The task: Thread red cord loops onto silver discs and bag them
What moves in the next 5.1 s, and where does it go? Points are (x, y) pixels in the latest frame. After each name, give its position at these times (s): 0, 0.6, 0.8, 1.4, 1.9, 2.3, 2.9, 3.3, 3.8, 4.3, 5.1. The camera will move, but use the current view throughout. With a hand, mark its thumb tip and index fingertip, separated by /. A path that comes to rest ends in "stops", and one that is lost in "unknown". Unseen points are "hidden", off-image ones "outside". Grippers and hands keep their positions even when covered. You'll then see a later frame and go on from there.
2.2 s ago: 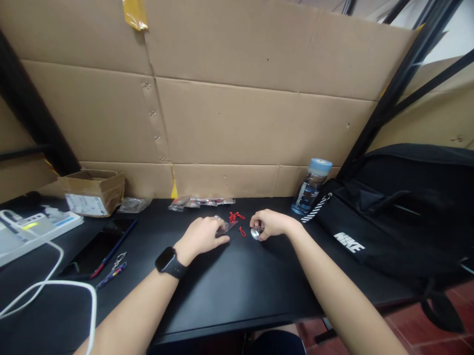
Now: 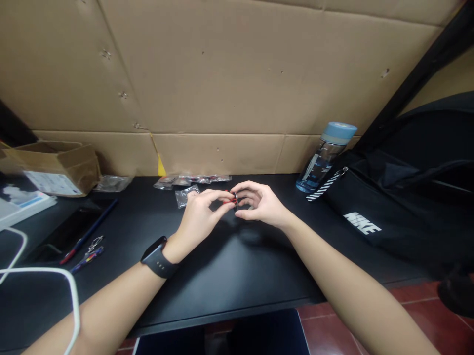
silver disc: (236, 201) (231, 201) (229, 201) (230, 201) (230, 200) (230, 197) (230, 198) (231, 201) (228, 201) (236, 207) (237, 219)
red cord loop: (232, 200) (227, 201) (224, 201) (225, 201) (228, 202) (227, 200) (227, 199) (228, 200) (232, 197) (240, 204) (233, 215)
left hand: (233, 202)/(233, 202) (226, 200)/(227, 203) (224, 201)/(227, 202) (225, 203)/(228, 204) (227, 203)/(229, 205) (227, 200)/(228, 202) (227, 202)/(228, 204) (232, 212)/(234, 191) (232, 208)/(232, 192) (198, 192)/(205, 193) (236, 221)/(236, 219)
right hand: (237, 217)/(233, 193) (232, 217)/(228, 192) (230, 216)/(227, 193) (230, 216)/(227, 193) (229, 216)/(226, 193) (231, 200)/(230, 192) (228, 207)/(232, 194) (231, 201)/(235, 202) (237, 196)/(239, 201) (243, 203)/(242, 206) (249, 201)/(246, 203)

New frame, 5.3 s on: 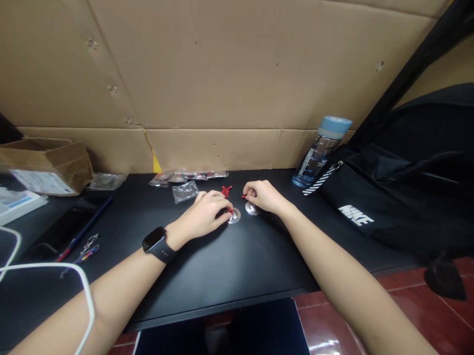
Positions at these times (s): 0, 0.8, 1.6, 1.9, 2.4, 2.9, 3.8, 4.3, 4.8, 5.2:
red cord loop: (244, 196) (231, 198) (230, 202) (231, 204) (233, 205) (229, 199) (227, 201) (227, 203) (227, 199) (225, 199)
silver disc: (252, 208) hidden (252, 206) (245, 206) (238, 204) (238, 196) (230, 199) (230, 203) (229, 198) (230, 196)
left hand: (232, 213)/(233, 213) (231, 201)/(229, 200) (230, 203)/(231, 204) (231, 204)/(232, 204) (232, 206)/(232, 206) (228, 200)/(227, 201) (227, 202)/(228, 204) (227, 206)/(229, 207) (227, 202)/(228, 203) (228, 200)/(229, 199)
right hand: (248, 198)/(246, 198) (230, 204)/(234, 202) (252, 215)/(245, 204) (246, 215)/(242, 205) (236, 216)/(232, 206) (237, 204)/(235, 193) (228, 208)/(227, 197) (230, 215)/(225, 202) (228, 207)/(227, 192) (229, 205)/(228, 191)

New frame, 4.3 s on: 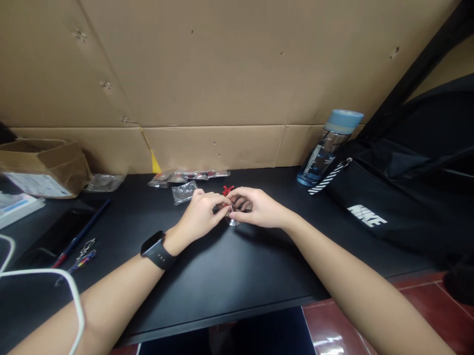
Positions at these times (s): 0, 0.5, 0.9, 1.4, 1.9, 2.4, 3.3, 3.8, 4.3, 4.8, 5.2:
silver disc: (232, 205) (231, 199) (231, 197) (231, 198) (232, 197) (232, 195) (232, 202) (231, 196) (230, 197) (229, 200) (231, 191)
left hand: (229, 208)/(231, 209) (229, 204)/(229, 205) (229, 202)/(230, 200) (232, 201)/(229, 200) (232, 200)/(231, 199) (230, 200)/(232, 200) (230, 202)/(231, 203) (232, 204)/(233, 204) (233, 205)/(232, 207) (233, 207)/(230, 210) (234, 206)/(233, 207)
right hand: (232, 218)/(226, 204) (230, 210)/(229, 194) (230, 208)/(230, 192) (230, 209)/(229, 193) (229, 209)/(229, 194) (231, 206)/(231, 192) (229, 216)/(227, 196) (231, 209)/(232, 186) (230, 211)/(231, 188) (229, 211)/(228, 195) (233, 201)/(233, 186)

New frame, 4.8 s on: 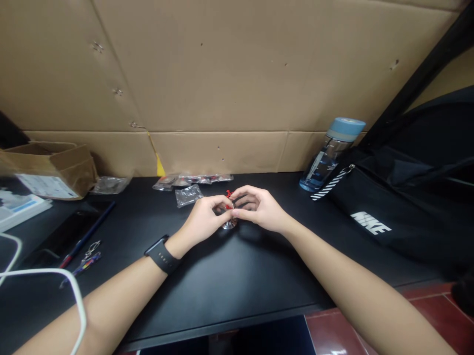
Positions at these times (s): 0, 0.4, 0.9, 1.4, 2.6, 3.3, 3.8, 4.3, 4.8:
left hand: (237, 211)/(234, 214) (238, 210)/(237, 212) (236, 205)/(235, 206) (233, 206)/(235, 206) (234, 210)/(234, 210) (231, 203)/(232, 205) stops
right hand: (233, 216)/(232, 200) (238, 206)/(238, 191) (238, 209)/(235, 192) (236, 212)/(235, 194) (234, 216)/(233, 199) (235, 212)/(237, 192) (230, 220)/(233, 196) stops

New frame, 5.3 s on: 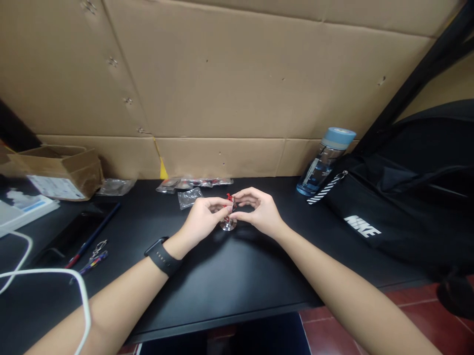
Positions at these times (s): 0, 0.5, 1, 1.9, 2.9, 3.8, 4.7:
left hand: (235, 208)/(235, 207) (231, 210)/(230, 202) (230, 208)/(232, 208) (229, 208)/(231, 211) (230, 204)/(231, 201) (230, 204)/(228, 202) (229, 215)/(229, 220)
right hand: (231, 219)/(236, 198) (229, 224)/(234, 198) (230, 218)/(237, 197) (230, 220)/(236, 201) (231, 218)/(237, 199) (230, 221)/(233, 203) (228, 229)/(229, 210)

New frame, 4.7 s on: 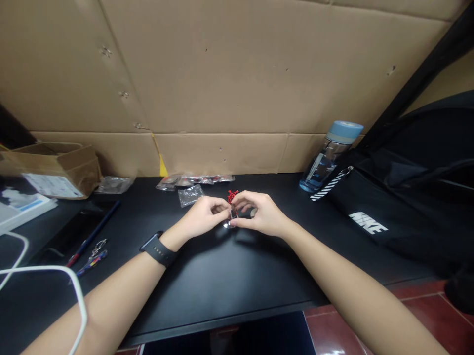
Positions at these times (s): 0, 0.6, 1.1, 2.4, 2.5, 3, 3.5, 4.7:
silver disc: (233, 212) (233, 212) (235, 212) (235, 200) stops
left hand: (232, 213)/(231, 218) (231, 215)/(229, 221) (234, 213)/(235, 214) (233, 205)/(234, 208) stops
right hand: (231, 227)/(231, 207) (232, 227)/(232, 210) (233, 225)/(232, 208) (233, 209)/(238, 195) (234, 209)/(238, 194) (235, 213)/(239, 192) (236, 210)/(239, 192) (232, 218)/(239, 194)

